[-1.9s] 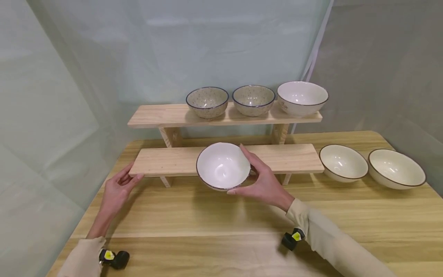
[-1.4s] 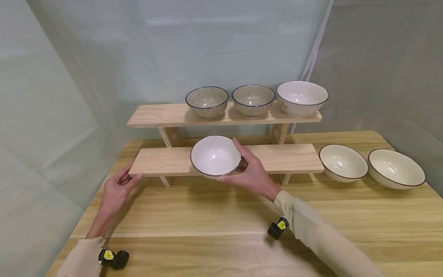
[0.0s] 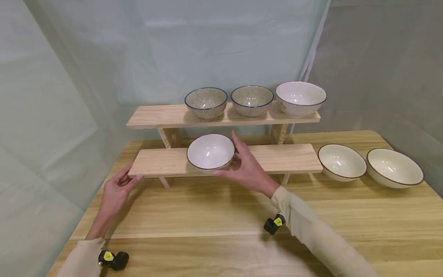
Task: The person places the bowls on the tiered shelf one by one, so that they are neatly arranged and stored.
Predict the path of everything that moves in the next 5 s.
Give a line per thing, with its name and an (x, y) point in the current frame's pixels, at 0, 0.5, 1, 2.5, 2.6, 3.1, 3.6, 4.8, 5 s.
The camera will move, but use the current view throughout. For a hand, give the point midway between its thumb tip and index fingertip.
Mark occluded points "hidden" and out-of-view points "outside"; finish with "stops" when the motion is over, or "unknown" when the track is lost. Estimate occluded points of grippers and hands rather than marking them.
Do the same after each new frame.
right hand: (217, 151) (236, 156) (261, 171) (350, 179) (351, 177) (351, 170) (346, 165) (348, 166) (350, 164)

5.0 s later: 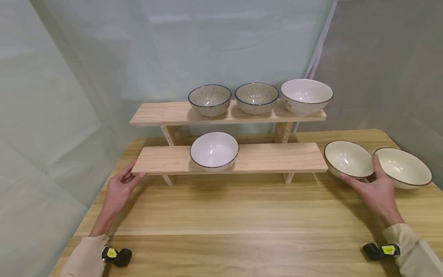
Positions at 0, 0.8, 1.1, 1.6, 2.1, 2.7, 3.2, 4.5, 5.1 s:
cream bowl with brown rim: (349, 161) (355, 156) (345, 157) (316, 158) (291, 155) (276, 152) (268, 151) stops
right hand: (355, 164) (363, 162) (354, 163) (322, 164) (296, 159) (279, 155) (272, 153) (301, 158) (329, 167)

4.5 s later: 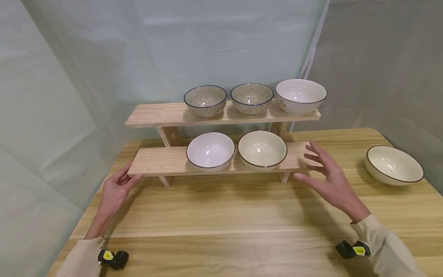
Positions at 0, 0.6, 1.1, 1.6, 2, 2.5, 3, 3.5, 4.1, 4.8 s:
right hand: (297, 157) (323, 165) (353, 171) (383, 178) (403, 180) (389, 178) (395, 171) (394, 170) (401, 172) (396, 170)

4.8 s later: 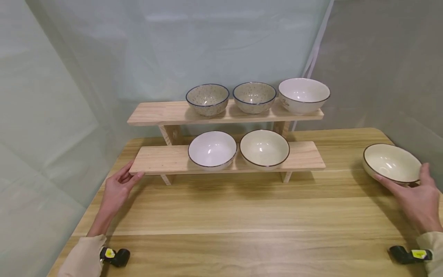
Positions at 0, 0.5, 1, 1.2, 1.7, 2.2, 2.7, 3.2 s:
cream bowl with brown rim: (392, 165) (380, 159) (368, 154) (363, 154) (351, 151) (333, 150) (323, 150) (317, 149)
right hand: (400, 170) (388, 165) (375, 159) (370, 159) (358, 156) (340, 155) (329, 153) (323, 152)

